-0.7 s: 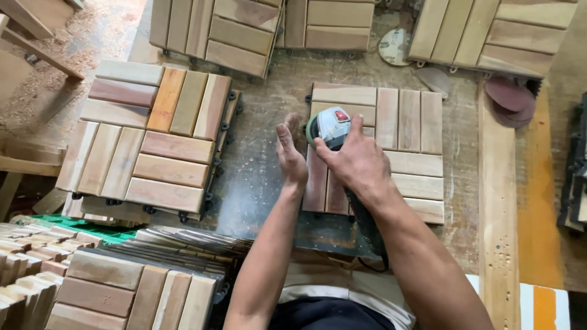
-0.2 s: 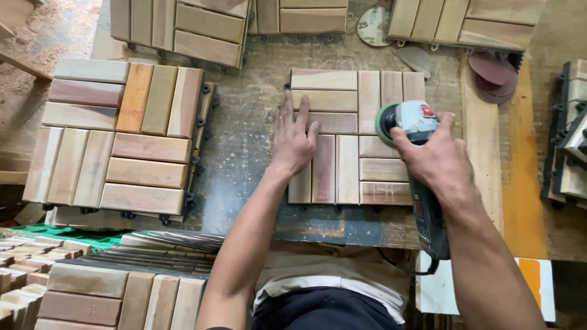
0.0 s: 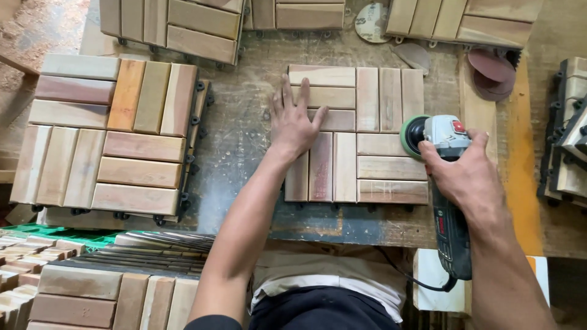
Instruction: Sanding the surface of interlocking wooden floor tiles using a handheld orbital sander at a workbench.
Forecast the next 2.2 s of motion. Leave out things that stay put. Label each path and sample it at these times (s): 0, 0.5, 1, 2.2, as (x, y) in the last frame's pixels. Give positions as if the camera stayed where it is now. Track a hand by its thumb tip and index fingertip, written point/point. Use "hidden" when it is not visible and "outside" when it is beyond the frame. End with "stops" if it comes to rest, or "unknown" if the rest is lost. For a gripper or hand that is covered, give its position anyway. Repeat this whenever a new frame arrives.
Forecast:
handheld power sander with green pad: (446, 141) (380, 157) (383, 168) (346, 237)
square slatted wooden floor tile: (356, 133) (356, 132) (358, 133) (364, 182)
left hand: (327, 107)/(304, 76) (338, 85)/(327, 66) (341, 85)/(326, 68) (361, 133)/(348, 107)
right hand: (426, 143)/(468, 134) (360, 166)/(399, 144) (365, 178)/(403, 157) (338, 265)/(364, 211)

